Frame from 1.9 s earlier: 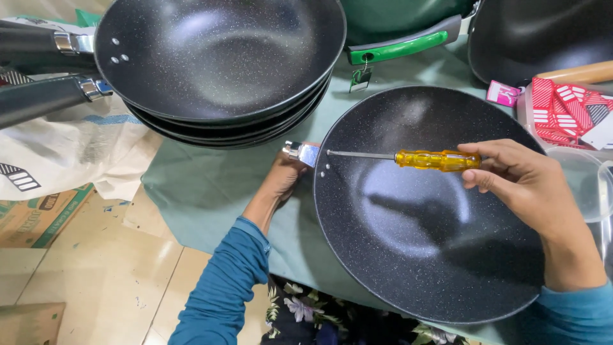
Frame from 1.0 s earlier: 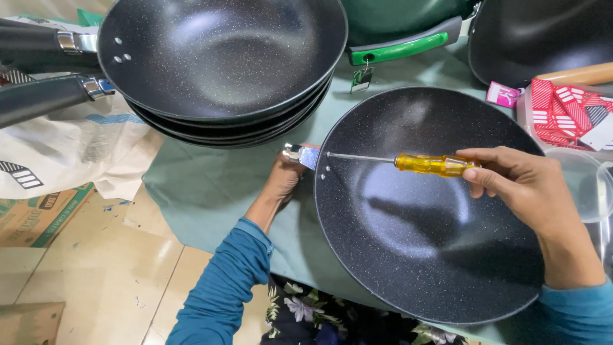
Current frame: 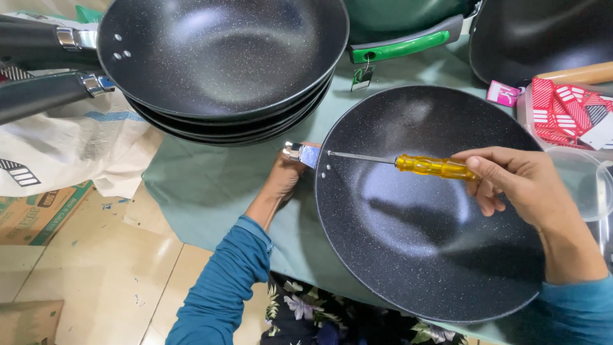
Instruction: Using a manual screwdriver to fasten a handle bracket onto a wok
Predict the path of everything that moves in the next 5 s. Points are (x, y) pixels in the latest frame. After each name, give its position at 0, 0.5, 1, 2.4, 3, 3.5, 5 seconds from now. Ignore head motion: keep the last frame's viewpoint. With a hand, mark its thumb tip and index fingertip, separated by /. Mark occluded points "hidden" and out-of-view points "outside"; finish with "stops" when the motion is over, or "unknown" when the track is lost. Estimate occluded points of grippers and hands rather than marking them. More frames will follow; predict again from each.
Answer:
right hand: (471, 162)/(453, 160) (465, 179)/(456, 150) (464, 181)/(458, 154) (461, 178)/(457, 143) (463, 167)/(449, 153) (461, 161)/(444, 157) (464, 170)/(447, 158)

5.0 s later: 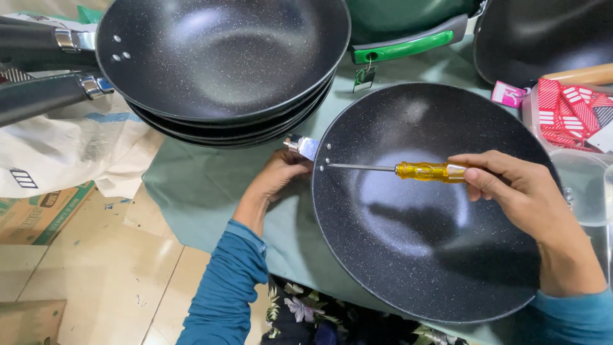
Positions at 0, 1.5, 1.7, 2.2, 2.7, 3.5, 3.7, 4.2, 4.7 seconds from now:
right hand: (468, 175)/(451, 162) (461, 169)/(444, 161) (461, 171)/(443, 164) (454, 184)/(443, 159) (454, 175)/(440, 154) (458, 164)/(439, 163) (455, 162)/(435, 168) (459, 178)/(450, 155) (466, 168)/(447, 162)

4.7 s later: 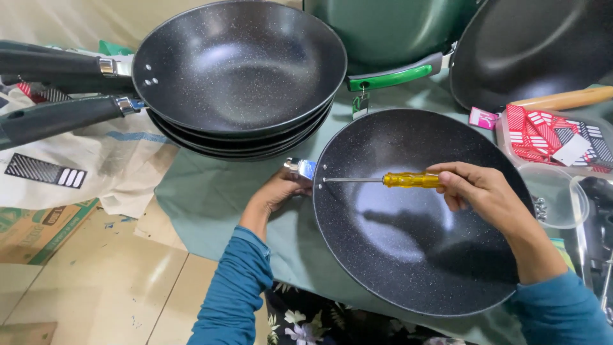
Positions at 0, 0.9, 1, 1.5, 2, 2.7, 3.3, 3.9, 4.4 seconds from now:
yellow-handled screwdriver: (401, 179) (400, 183) (401, 183) (397, 181) (397, 183) (400, 190) stops
left hand: (315, 184)/(319, 178) (314, 183)/(317, 175) (314, 184)/(318, 176) (305, 188)/(310, 177) (306, 189)/(312, 176) (304, 192)/(309, 178) (308, 192)/(312, 180) stops
right hand: (443, 176)/(427, 172) (440, 179)/(426, 171) (442, 172)/(425, 173) (435, 191)/(426, 162) (436, 178)/(422, 177) (439, 183)/(419, 177) (442, 181)/(421, 178) (442, 182)/(420, 179) (431, 203)/(415, 180)

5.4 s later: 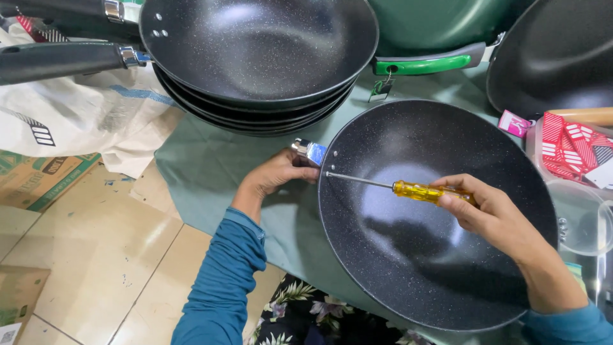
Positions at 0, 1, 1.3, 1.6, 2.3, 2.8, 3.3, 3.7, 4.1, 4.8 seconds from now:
yellow-handled screwdriver: (411, 191) (411, 196) (410, 198) (410, 199) (411, 192) (418, 163) (425, 154) (424, 154) stops
left hand: (319, 177)/(325, 165) (319, 175)/(324, 165) (320, 176)/(326, 165) (321, 175)/(326, 165) (323, 173)/(328, 166) (323, 174)/(330, 162) (325, 159)/(329, 145) stops
right hand: (443, 201)/(430, 190) (451, 191)/(422, 194) (447, 198)/(421, 198) (444, 201)/(420, 195) (437, 195)/(419, 188) (447, 156)/(430, 153) (458, 149)/(441, 146) (456, 149)/(440, 147) (455, 151)/(439, 150) (456, 153)/(439, 152)

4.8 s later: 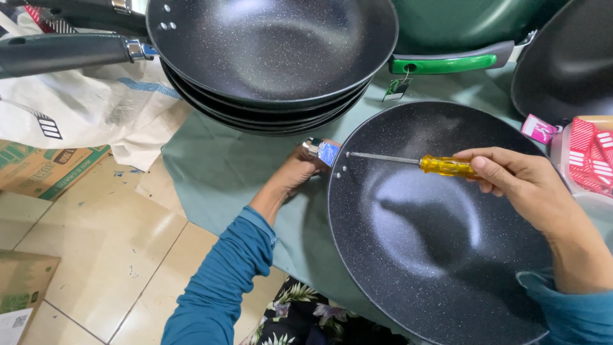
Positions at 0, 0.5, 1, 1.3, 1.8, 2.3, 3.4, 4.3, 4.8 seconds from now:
yellow-handled screwdriver: (438, 166) (438, 166) (438, 165) (437, 166) (434, 177) (430, 185) stops
right hand: (475, 162)/(455, 160) (476, 163)/(455, 159) (477, 161)/(456, 158) (475, 162)/(453, 159) (467, 186)/(455, 171) (449, 207)/(447, 187) (451, 196)/(444, 192) (447, 200)/(441, 192) (447, 204)/(450, 182)

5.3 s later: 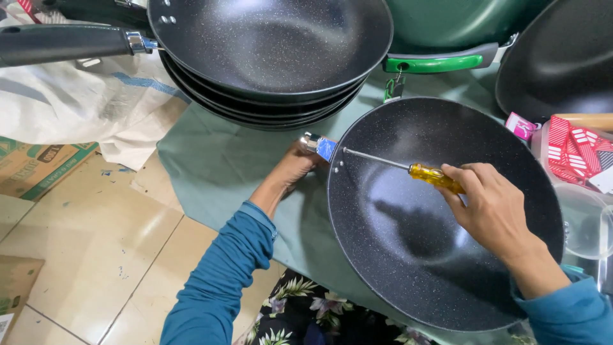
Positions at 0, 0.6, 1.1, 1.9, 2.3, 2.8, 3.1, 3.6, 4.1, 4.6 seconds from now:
right hand: (440, 187)/(448, 168) (426, 208)/(426, 184) (434, 197)/(432, 181) (439, 197)/(432, 164) (438, 197)/(434, 178) (446, 194)/(440, 166) (440, 206)/(441, 183) (442, 201)/(440, 170) (443, 198)/(440, 175) (448, 190)/(446, 163)

